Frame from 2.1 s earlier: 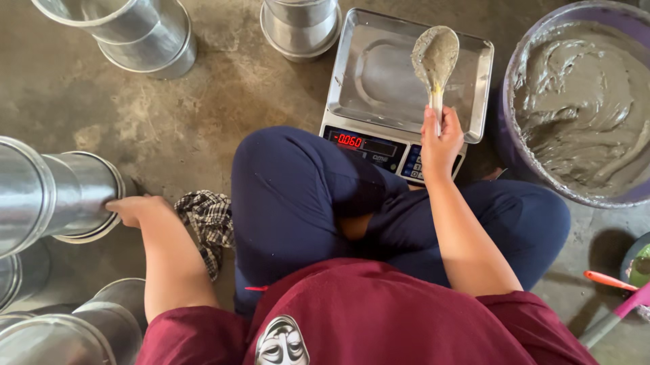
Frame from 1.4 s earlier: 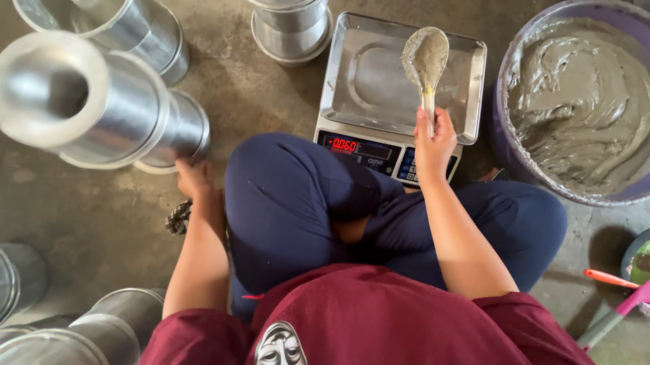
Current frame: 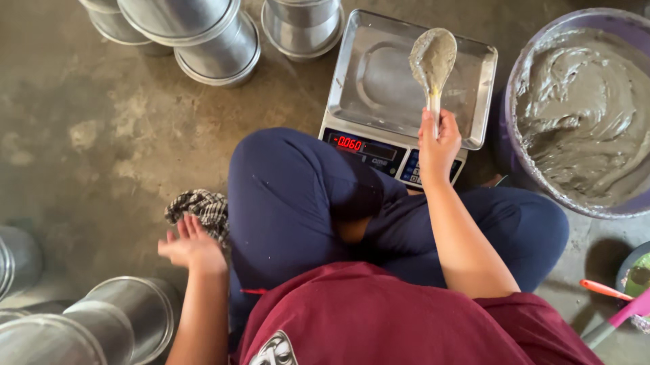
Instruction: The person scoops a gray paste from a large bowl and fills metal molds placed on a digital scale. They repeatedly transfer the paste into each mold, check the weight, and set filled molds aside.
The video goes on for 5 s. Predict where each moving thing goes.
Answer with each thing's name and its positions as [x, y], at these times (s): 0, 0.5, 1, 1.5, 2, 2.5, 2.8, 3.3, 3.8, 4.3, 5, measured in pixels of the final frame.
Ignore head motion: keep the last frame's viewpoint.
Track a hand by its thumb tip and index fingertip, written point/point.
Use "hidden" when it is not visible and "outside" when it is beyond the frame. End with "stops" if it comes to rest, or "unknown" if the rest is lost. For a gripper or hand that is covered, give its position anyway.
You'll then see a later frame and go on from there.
paste-covered plastic spoon: [434, 73] [433, 70] [428, 69] [434, 71] [437, 76] [436, 78] [438, 78] [530, 63] [540, 67] [525, 71] [605, 83]
stack of aluminum tube molds: [89, 326] [90, 328] [87, 311] [86, 191] [121, 105] [143, 108] stops
single aluminum tube mold: [43, 345] [41, 345] [36, 329] [38, 188] [70, 85] [69, 82] [64, 71] [384, 67] [418, 73] [412, 72] [412, 72]
left hand: [162, 242]/[169, 231] [160, 319]/[171, 292] [154, 300]/[167, 283] [152, 212]/[164, 205] [179, 146]/[196, 147] [165, 127]/[128, 121] [138, 104]/[65, 46] [355, 79]/[354, 63] [383, 118]/[366, 91] [418, 181]/[438, 179] [429, 186]/[451, 170]
right hand: [426, 113]/[424, 114] [424, 110]/[422, 113] [422, 109]/[418, 109] [426, 110]/[423, 112] [428, 113]/[425, 116] [427, 115]/[424, 116] [430, 115]/[427, 118] [513, 110]/[506, 109] [521, 109]/[513, 111] [510, 103]/[503, 104] [579, 126]/[572, 122]

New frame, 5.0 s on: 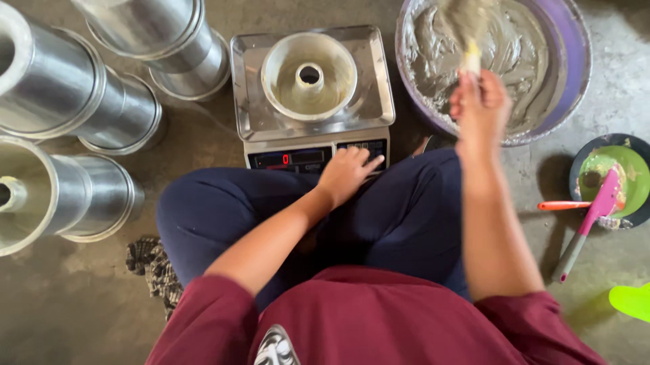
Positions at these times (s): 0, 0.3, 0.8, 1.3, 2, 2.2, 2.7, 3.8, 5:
paste-covered plastic spoon: [470, 35] [513, 81] [466, 93] [443, 74] [435, 39] [427, 59] [493, 73] [443, 102] [378, 48]
single aluminum tube mold: [309, 77] [316, 84] [335, 81] [363, 103] [411, 104] [409, 104] [394, 99] [358, 101] [351, 95]
left hand: [365, 175]/[379, 154] [279, 106]/[265, 104] [308, 112]/[310, 112] [332, 119]/[323, 122] [367, 106]/[369, 110] [366, 107]/[366, 110] [346, 115]/[356, 117] [319, 125]/[325, 127] [324, 120]/[325, 123]
right hand: [465, 79]/[459, 77] [534, 91]/[522, 85] [494, 97]/[485, 95] [455, 93]/[451, 95] [526, 37]/[510, 42] [494, 53]/[475, 55] [508, 89]/[504, 87] [466, 113]/[466, 117] [412, 62]/[414, 57]

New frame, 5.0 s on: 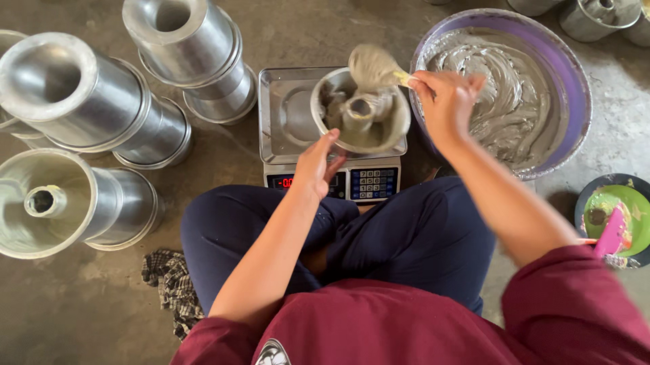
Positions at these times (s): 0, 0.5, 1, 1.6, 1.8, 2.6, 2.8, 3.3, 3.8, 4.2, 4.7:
paste-covered plastic spoon: [384, 71] [535, 102] [505, 148] [457, 122] [452, 133] [331, 118] [350, 88] [488, 157] [483, 142] [350, 118] [327, 111]
single aluminum tube mold: [360, 111] [339, 109] [339, 109] [339, 109] [339, 109] [339, 109] [339, 109] [339, 109] [339, 109] [348, 108] [337, 109]
left hand: [333, 135]/[334, 139] [330, 188]/[329, 181] [340, 192]/[342, 185] [337, 187]/[339, 181] [332, 186]/[335, 180] [317, 183]/[320, 174] [317, 179]/[318, 170] [280, 155]/[279, 148] [275, 150]/[277, 143] [320, 129]/[319, 124] [315, 131]/[307, 119]
right hand: [415, 83]/[416, 79] [537, 149]/[543, 133] [519, 181]/[519, 182] [485, 131]/[475, 129] [469, 139]/[467, 135] [355, 137]/[355, 128] [364, 126]/[353, 116] [519, 169]/[519, 172] [502, 152]/[498, 149] [357, 110]/[357, 114] [336, 92]/[339, 91]

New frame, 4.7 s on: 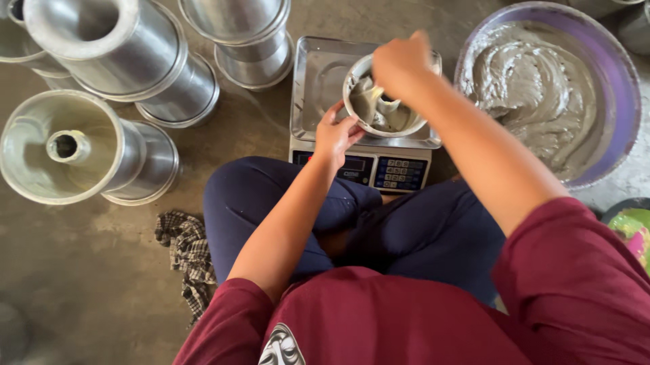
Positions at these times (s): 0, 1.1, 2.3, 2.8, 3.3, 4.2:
paste-covered plastic spoon: [372, 96] [380, 67] [368, 65] [395, 61] [401, 64] [478, 3]
single aluminum tube mold: [386, 96] [383, 97] [376, 96] [376, 92] [371, 91] outside
left hand: [354, 116]/[347, 100] [345, 119]/[340, 114] [336, 92]/[334, 91] [335, 106]/[320, 95] [344, 116]/[333, 108] [324, 7]/[331, 12]
right hand: [386, 77]/[390, 76] [401, 44]/[403, 25] [392, 54]/[396, 48] [422, 61]/[424, 64] [431, 68]/[431, 65] [490, 36]/[475, 42]

